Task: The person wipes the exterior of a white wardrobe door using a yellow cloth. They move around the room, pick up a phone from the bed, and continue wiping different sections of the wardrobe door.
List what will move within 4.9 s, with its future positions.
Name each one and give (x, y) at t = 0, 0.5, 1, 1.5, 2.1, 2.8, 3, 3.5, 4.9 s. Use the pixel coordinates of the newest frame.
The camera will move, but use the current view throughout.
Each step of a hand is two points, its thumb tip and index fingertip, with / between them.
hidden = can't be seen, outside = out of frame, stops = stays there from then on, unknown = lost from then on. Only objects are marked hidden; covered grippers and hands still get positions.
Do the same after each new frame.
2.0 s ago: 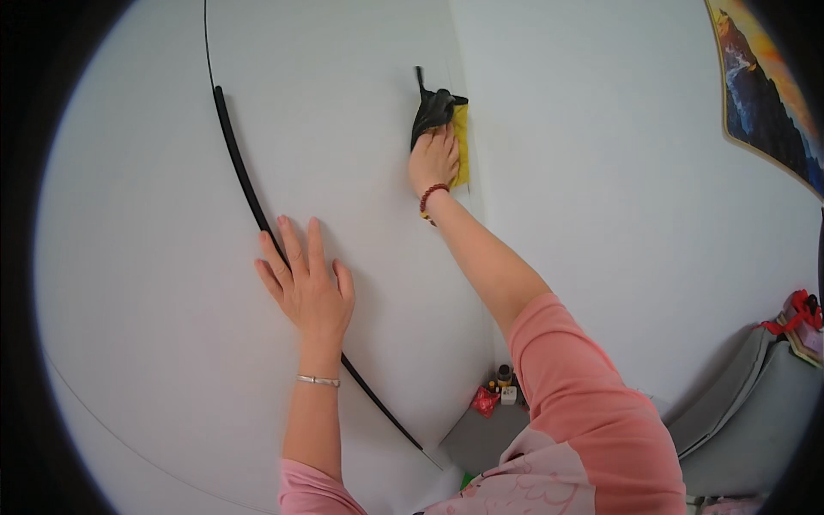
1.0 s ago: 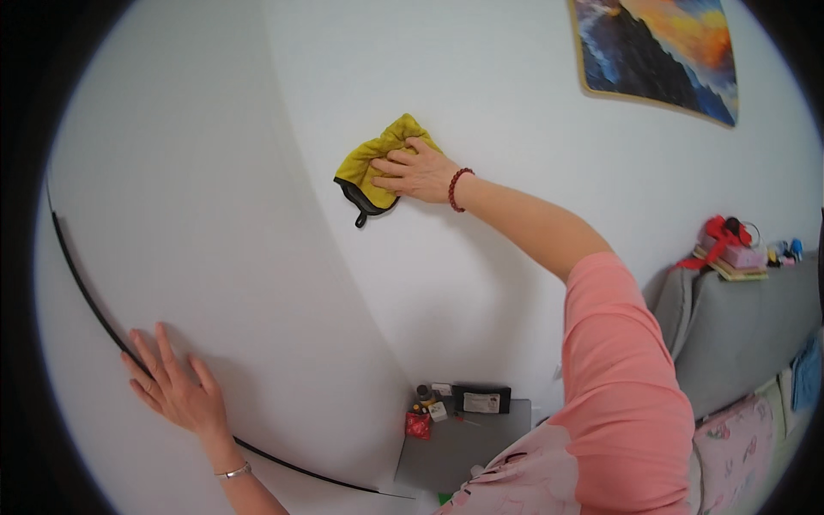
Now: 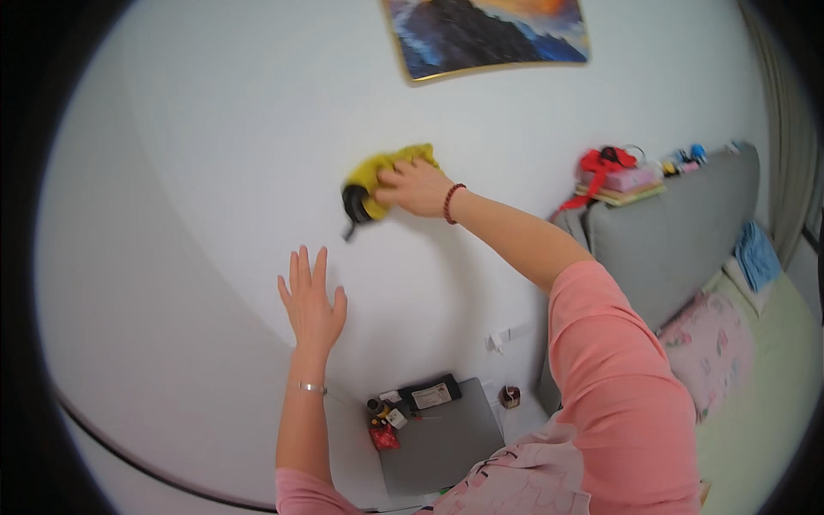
yellow and gray cleaning cloth: (384, 180) (467, 172) (471, 214) (463, 295) (435, 323) (407, 334) (367, 327) (305, 346) (266, 487)
left hand: (335, 289)/(323, 251) (395, 186)/(375, 155) (395, 186)/(377, 157) (390, 184)/(375, 153) (392, 192)/(378, 157) (333, 289)/(327, 256) (323, 311)/(312, 284) (246, 359)/(225, 341) (198, 493)/(186, 469)
right hand: (402, 186)/(386, 184) (472, 187)/(471, 167) (477, 229)/(474, 215) (472, 301)/(470, 295) (432, 337)/(426, 338) (411, 346)/(404, 346) (371, 346)/(361, 345) (317, 351)/(306, 337) (283, 510)/(271, 486)

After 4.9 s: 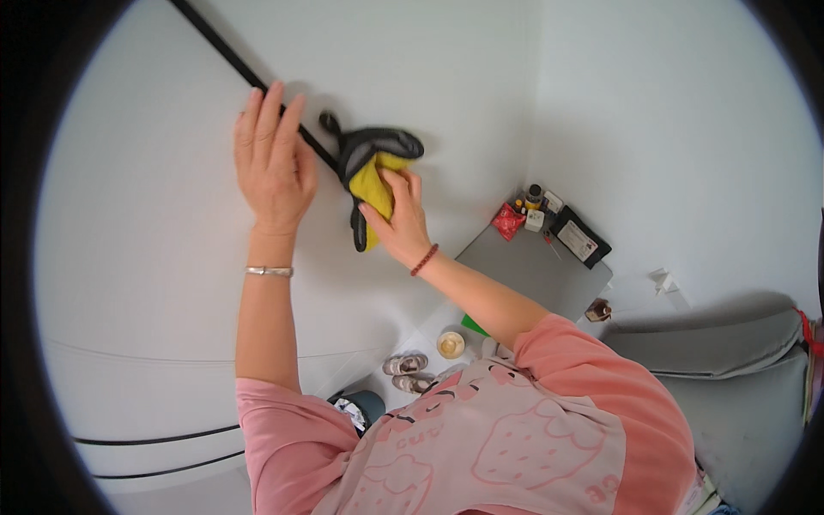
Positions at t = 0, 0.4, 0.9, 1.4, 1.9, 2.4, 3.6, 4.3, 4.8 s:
yellow and gray cleaning cloth: (376, 174) (391, 214) (132, 330) (98, 373) (180, 340) (318, 361) (404, 509) outside outside
left hand: (287, 134)/(300, 95) (288, 149)/(296, 105) (161, 317)/(121, 313) (97, 320)/(75, 353) (204, 328)/(178, 317) (300, 371)/(289, 365) outside/(387, 514) outside outside
right hand: (367, 209)/(383, 176) (379, 225)/(393, 201) (183, 326)/(153, 319) (120, 233)/(77, 235) (108, 233)/(73, 240) (132, 258)/(96, 267) (370, 497)/(373, 494) outside outside

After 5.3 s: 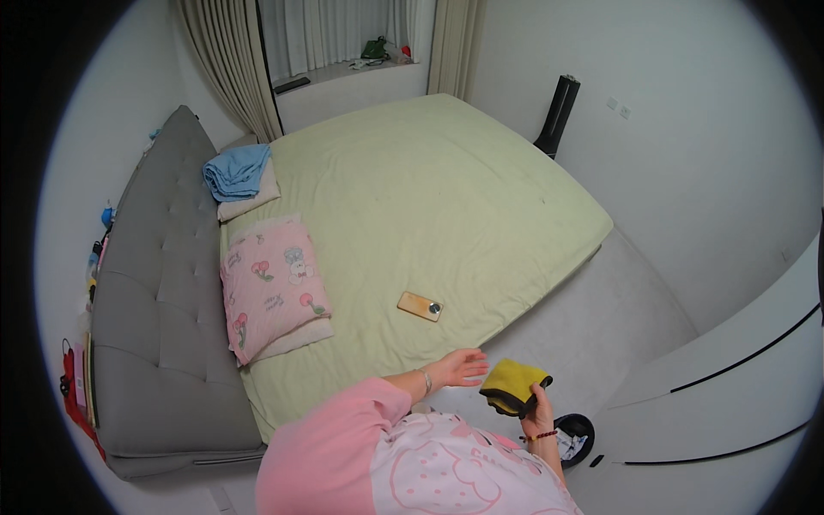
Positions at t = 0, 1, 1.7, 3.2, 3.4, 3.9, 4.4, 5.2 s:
yellow and gray cleaning cloth: (514, 386) (500, 386) (516, 390) (511, 393) (507, 400) (548, 395) hidden hidden
gold smartphone: (420, 306) (420, 306) (420, 306) (414, 314) (410, 313) (485, 278) (489, 269) (489, 269)
left hand: (479, 351)/(485, 358) (502, 374)/(508, 380) (512, 386)/(519, 380) (421, 312)/(421, 322) (424, 314)/(423, 325) (492, 286)/(482, 292) (555, 362)/(550, 361) (751, 449)/(760, 438)
right hand: (532, 385)/(527, 377) (517, 387)/(517, 385) (533, 404)/(554, 379) (518, 389)/(516, 389) (514, 395)/(511, 396) (559, 395)/(557, 396) unknown

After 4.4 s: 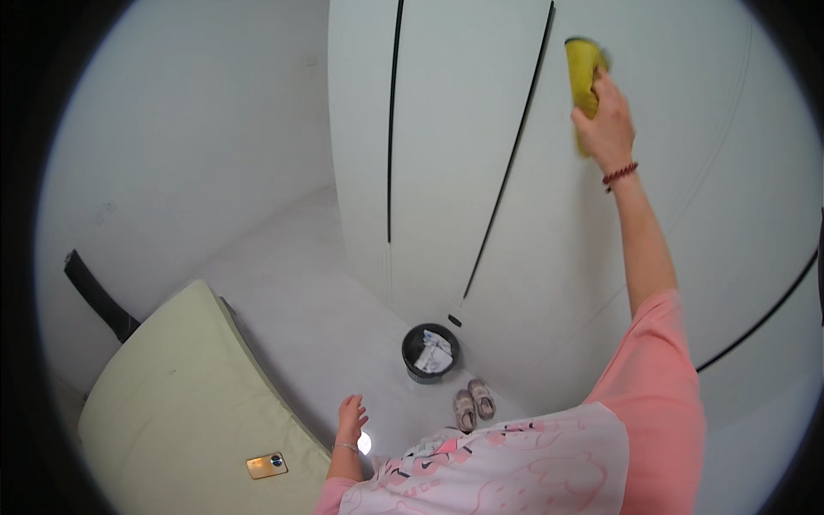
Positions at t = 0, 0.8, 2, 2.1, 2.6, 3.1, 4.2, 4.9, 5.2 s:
yellow and gray cleaning cloth: (587, 84) (551, 79) (439, 20) (442, 42) (435, 51) (472, 119) (507, 176) (492, 194) (479, 209)
left hand: (356, 396)/(352, 396) (513, 166)/(498, 148) (438, 29)/(437, 15) (451, 53)/(445, 36) (450, 60)/(430, 43) (483, 134)/(465, 125) (527, 191)/(519, 172) (494, 212)/(499, 195) (474, 197)/(486, 195)
right hand: (571, 105)/(579, 84) (536, 103)/(541, 91) (495, 72)/(502, 45) (496, 73)/(502, 48) (505, 63)/(504, 41) (506, 66)/(504, 45) (565, 74)/(566, 50) (564, 72)/(567, 49) (547, 82)/(548, 63)

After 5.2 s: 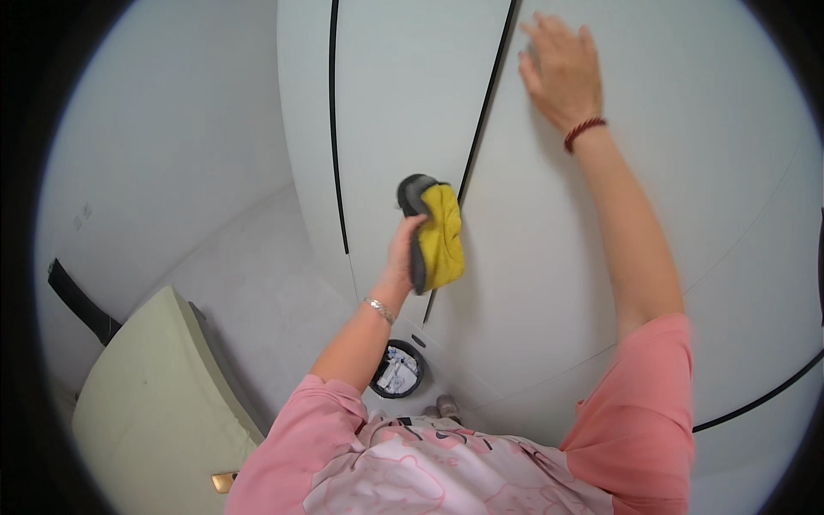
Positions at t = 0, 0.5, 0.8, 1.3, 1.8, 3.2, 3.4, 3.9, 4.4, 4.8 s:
yellow and gray cleaning cloth: (433, 233) (462, 189) outside outside (564, 52) (580, 122) (566, 176) (525, 299) outside outside
left hand: (425, 218)/(444, 212) (402, 185)/(440, 181) (427, 132)/(441, 124) (454, 102)/(455, 70) (466, 99)/(472, 62) (522, 113)/(531, 85) (519, 108)/(531, 86) (536, 128)/(551, 108) (435, 83)/(443, 53) (327, 24)/(322, 7)
right hand: (528, 55)/(529, 28) (475, 157)/(473, 156) (648, 8)/outside outside (524, 84)/(552, 35) (539, 143)/(555, 103) (532, 201)/(537, 169) (546, 289)/(549, 290) outside (371, 6)/outside

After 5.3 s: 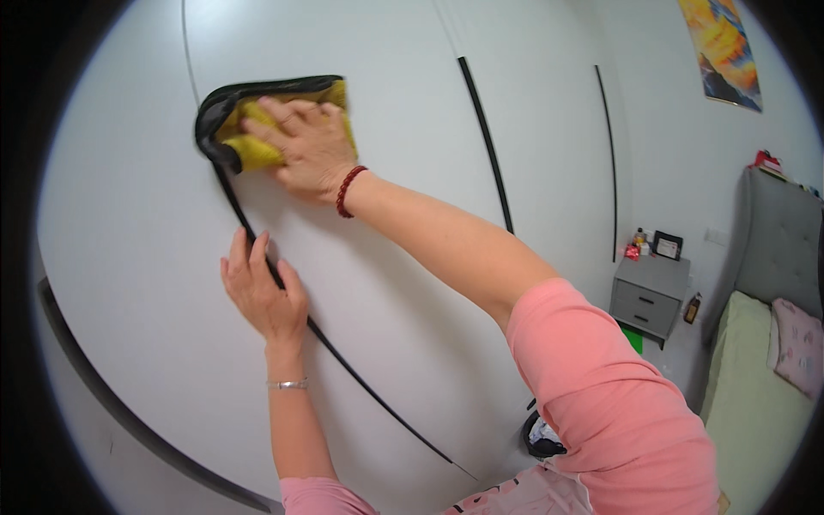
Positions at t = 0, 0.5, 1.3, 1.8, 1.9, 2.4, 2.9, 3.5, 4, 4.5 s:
yellow and gray cleaning cloth: (273, 125) (385, 226) (507, 412) (574, 443) (588, 448) (591, 457) (649, 466) (626, 474) (205, 363) (219, 219)
left hand: (276, 262)/(261, 234) (264, 259)/(248, 229) (293, 271)/(276, 242) (550, 420)/(572, 418) (571, 429)/(588, 425) (584, 445)/(594, 438) (635, 456)/(650, 449) (600, 463)/(616, 451) (251, 370)/(229, 349) (275, 218)/(236, 179)
right hand: (272, 168)/(251, 124) (360, 269)/(367, 226) (505, 385)/(500, 390) (596, 419)/(578, 417) (604, 426)/(593, 420) (636, 450)/(641, 426) (640, 495)/(639, 480) (645, 502)/(648, 481) (597, 501)/(593, 487) (547, 493)/(545, 481)

